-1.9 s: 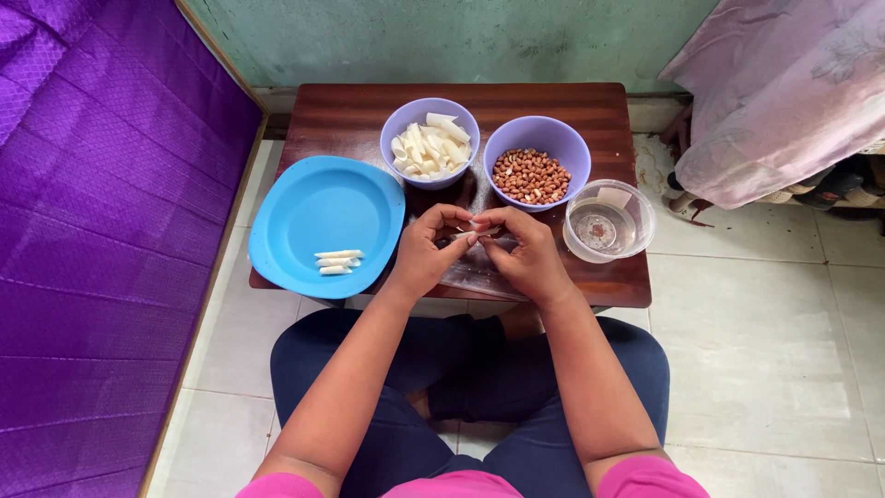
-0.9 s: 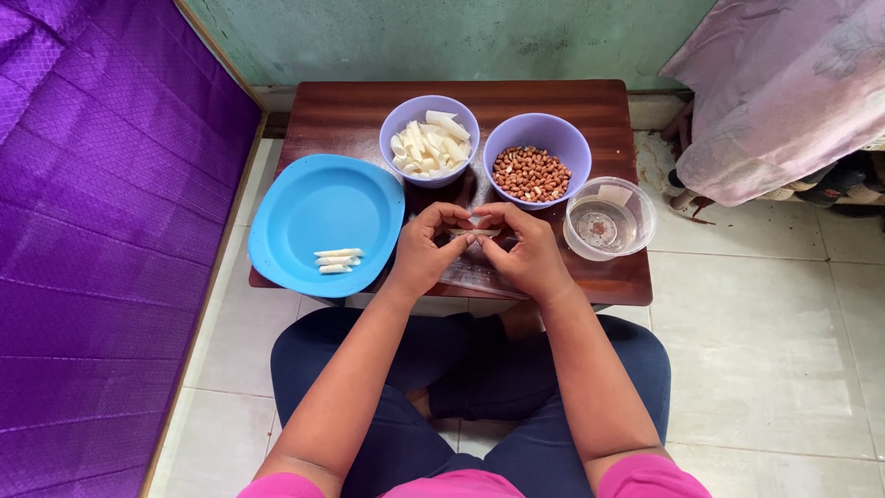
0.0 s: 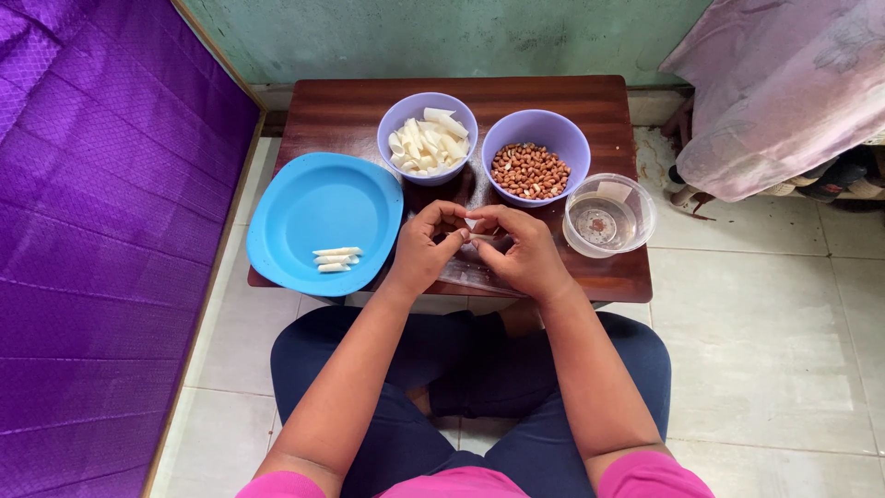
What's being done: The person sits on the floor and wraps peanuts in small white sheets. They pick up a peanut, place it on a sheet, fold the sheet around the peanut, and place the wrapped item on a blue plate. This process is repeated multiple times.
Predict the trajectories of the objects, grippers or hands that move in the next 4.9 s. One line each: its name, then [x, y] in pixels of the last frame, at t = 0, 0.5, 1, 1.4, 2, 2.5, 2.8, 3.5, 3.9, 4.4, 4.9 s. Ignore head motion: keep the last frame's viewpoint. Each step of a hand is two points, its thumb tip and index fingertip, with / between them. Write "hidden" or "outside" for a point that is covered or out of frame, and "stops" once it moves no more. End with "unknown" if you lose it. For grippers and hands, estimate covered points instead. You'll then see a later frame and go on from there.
small white rolled wrapper: [472, 235] [475, 227] [479, 229] [484, 226] [484, 223] [486, 218] [486, 218] [468, 232] [474, 232] [485, 217] [499, 226]
left hand: [464, 233]/[469, 218] [474, 237]/[472, 224] [475, 240]/[475, 227] [477, 240]/[477, 226] [476, 239]/[478, 228] [476, 243]/[482, 224] [477, 243]/[476, 216] [482, 247]/[475, 231] [478, 241]/[467, 235] [469, 236]/[466, 203] [487, 238]/[478, 209]
right hand: [474, 245]/[470, 219] [480, 233]/[477, 210] [483, 232]/[480, 208] [483, 229]/[486, 203] [483, 228]/[492, 198] [490, 222]/[501, 192] [488, 224]/[499, 194] [482, 236]/[490, 193] [482, 235]/[491, 193] [493, 224]/[512, 185] [509, 229]/[529, 193]

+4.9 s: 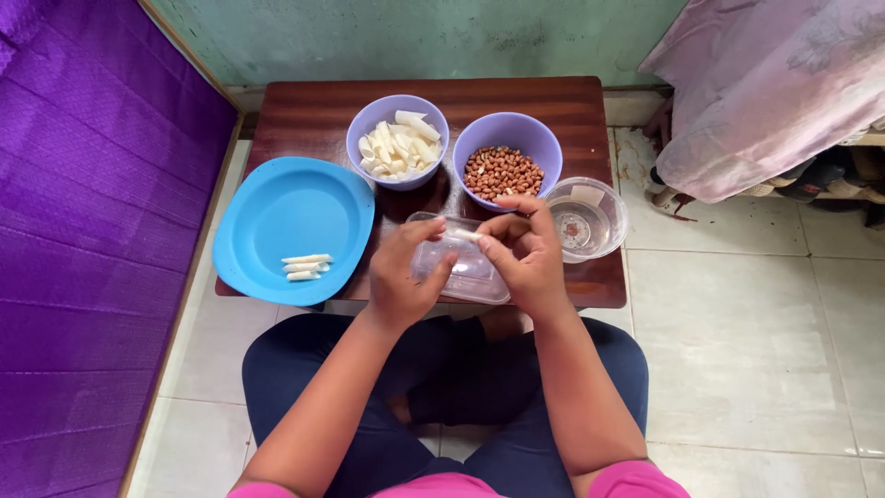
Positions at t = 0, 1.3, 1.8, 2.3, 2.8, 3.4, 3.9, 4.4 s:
small white rolled wrapper: [470, 237] [463, 254] [470, 260] [463, 262] [431, 266] [329, 259] [322, 244] [421, 250]
left hand: [456, 250]/[446, 221] [462, 263]/[460, 250] [470, 271]/[462, 256] [458, 271]/[455, 258] [423, 276]/[423, 264] [317, 270]/[317, 256] [324, 254]/[316, 239] [422, 256]/[420, 243]
right hand: [481, 240]/[500, 202] [469, 260]/[477, 223] [467, 269]/[477, 223] [470, 276]/[466, 258] [442, 278]/[440, 259] [347, 263]/[342, 255] [337, 245]/[327, 239] [427, 252]/[428, 250]

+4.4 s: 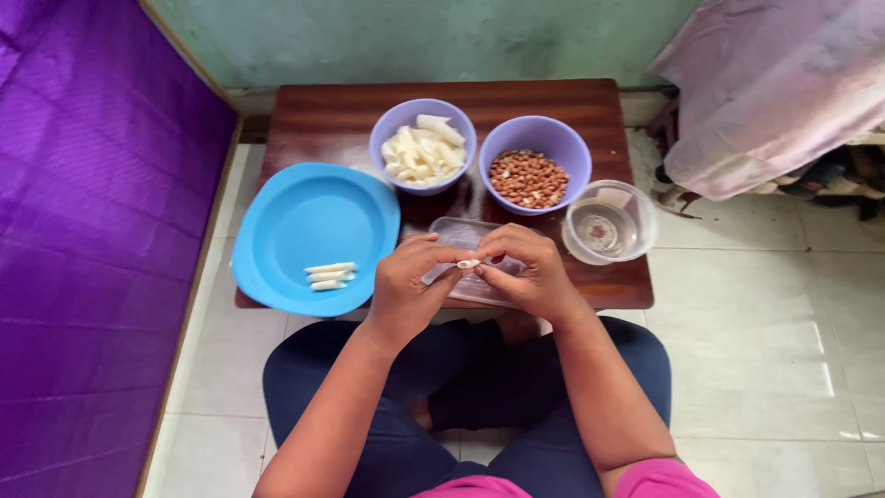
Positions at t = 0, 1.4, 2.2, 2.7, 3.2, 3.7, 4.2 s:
small white rolled wrapper: [469, 263] [479, 239] [479, 250] [483, 252] stops
left hand: [470, 269]/[471, 257] [479, 253]/[469, 246] [486, 260]/[481, 249] stops
right hand: [473, 264]/[475, 263] [492, 252]/[488, 245] [492, 257]/[489, 254] [494, 254]/[489, 245] [486, 260]/[486, 247] [487, 260]/[486, 253] [489, 259]/[490, 259]

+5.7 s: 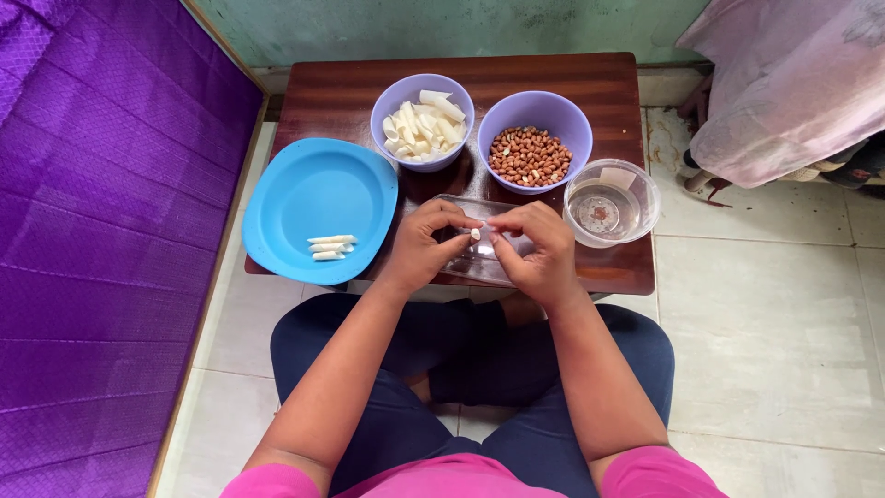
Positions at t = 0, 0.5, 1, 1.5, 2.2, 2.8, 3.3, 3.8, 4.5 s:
right hand: [489, 230]/[488, 224] [478, 232]/[480, 219] [479, 232]/[480, 217] [478, 235]/[482, 214] [474, 240]/[475, 236] [475, 243]/[477, 241] [482, 234]/[482, 226] [480, 233]/[478, 220] [481, 229]/[482, 210]

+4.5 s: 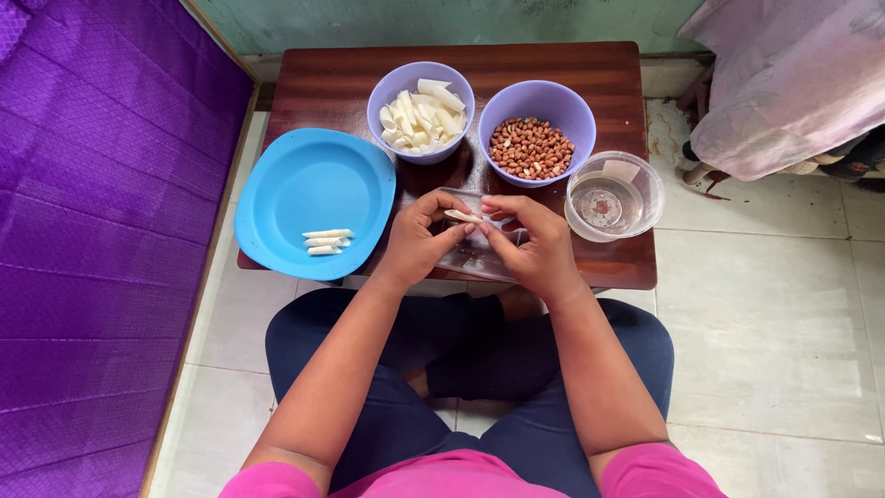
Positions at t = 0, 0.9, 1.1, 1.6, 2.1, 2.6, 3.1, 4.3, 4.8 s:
small white rolled wrapper: [463, 217] [466, 222] [466, 223] [466, 224] [467, 225] [469, 223] [486, 232] [424, 268] [324, 224]
left hand: [473, 232]/[469, 214] [475, 233]/[472, 217] [474, 235]/[472, 219] [474, 236]/[472, 221] [474, 235]/[472, 221] [473, 232]/[471, 220] [483, 231]/[487, 223] [411, 272]/[412, 255] [315, 233]/[321, 215]
right hand: [482, 223]/[483, 203] [477, 226]/[476, 212] [478, 227]/[477, 220] [479, 230]/[479, 224] [480, 230]/[479, 224] [481, 227]/[482, 223] [490, 231]/[488, 227] [432, 275]/[431, 263] [341, 234]/[336, 222]

